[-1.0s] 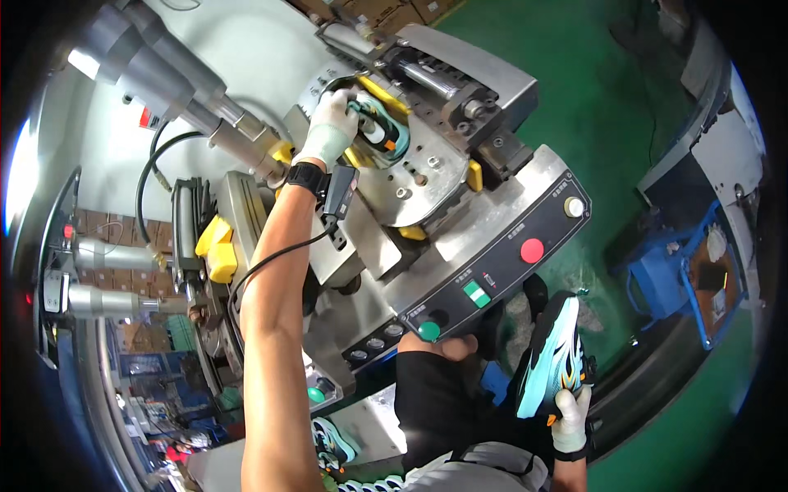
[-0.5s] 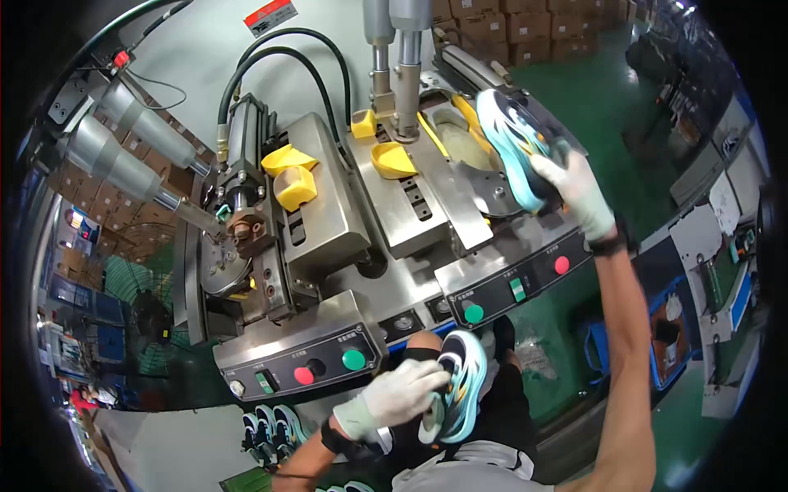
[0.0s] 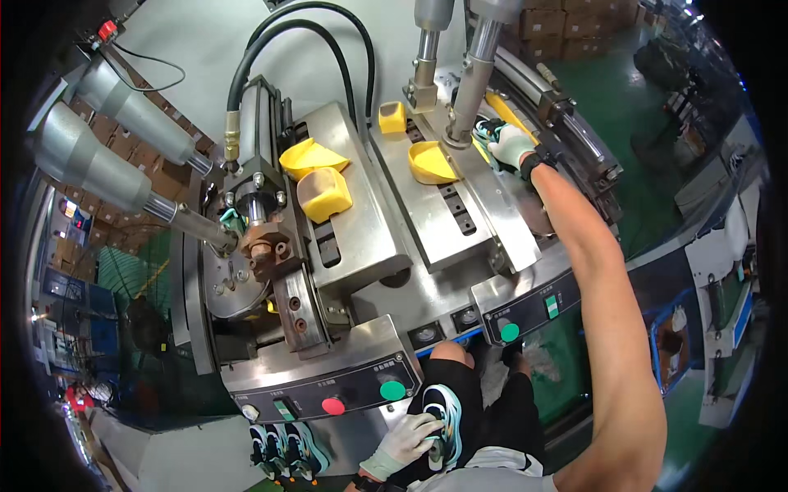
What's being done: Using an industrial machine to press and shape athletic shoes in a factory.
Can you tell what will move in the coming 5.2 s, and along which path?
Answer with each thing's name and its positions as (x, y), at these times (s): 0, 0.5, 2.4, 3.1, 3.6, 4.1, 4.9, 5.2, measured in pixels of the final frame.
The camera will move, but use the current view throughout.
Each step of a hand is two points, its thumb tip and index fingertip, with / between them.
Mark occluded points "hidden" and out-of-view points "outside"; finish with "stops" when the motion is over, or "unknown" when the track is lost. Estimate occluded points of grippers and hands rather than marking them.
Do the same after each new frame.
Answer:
black and turquoise sneaker: (441, 426) (446, 421) outside outside stops
black and turquoise sneaker: (494, 141) (506, 192) (506, 192) (506, 192) (506, 192) (506, 192) hidden hidden
black and turquoise sneaker: hidden hidden hidden (389, 473) (533, 407) (520, 397) (279, 237) (308, 207)
black and turquoise sneaker: hidden hidden hidden (230, 313) (264, 256) (278, 234) (332, 444) (335, 443)
left hand: (432, 440)/(443, 422) (437, 435)/(447, 419) outside outside/(368, 475) (280, 274)/(268, 252) (266, 223)/(247, 214) (358, 451)/(336, 445) (364, 451)/(339, 441)
right hand: (492, 144)/(496, 136) (491, 337)/(503, 295) (606, 368)/(609, 360) (397, 449)/(392, 452) (532, 390)/(497, 395) (544, 430)/(507, 397) (276, 223)/(277, 220) (300, 209)/(311, 202)

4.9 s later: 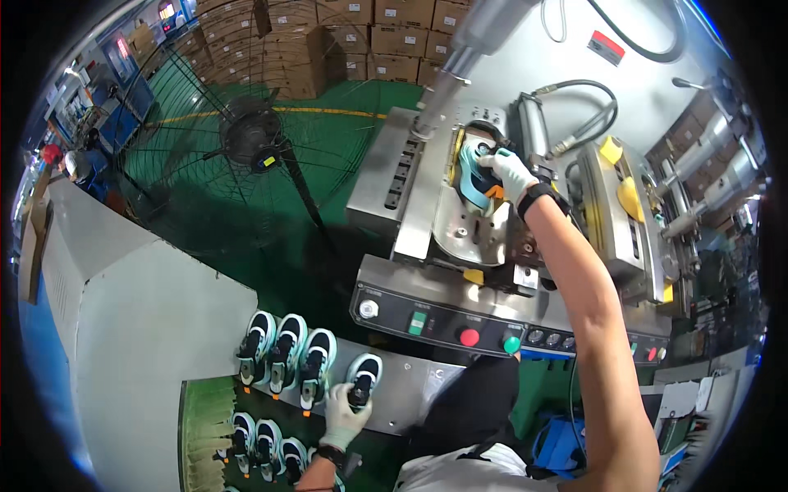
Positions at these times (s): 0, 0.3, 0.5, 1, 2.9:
left hand: (369, 400)/(352, 383) (371, 402)/(354, 381) (372, 397)/(356, 374) (365, 407)/(367, 396) (321, 415)/(315, 408)
right hand: (480, 160)/(480, 159) (475, 165)/(481, 167) (467, 172)/(480, 166) (474, 364)/(498, 326) unknown

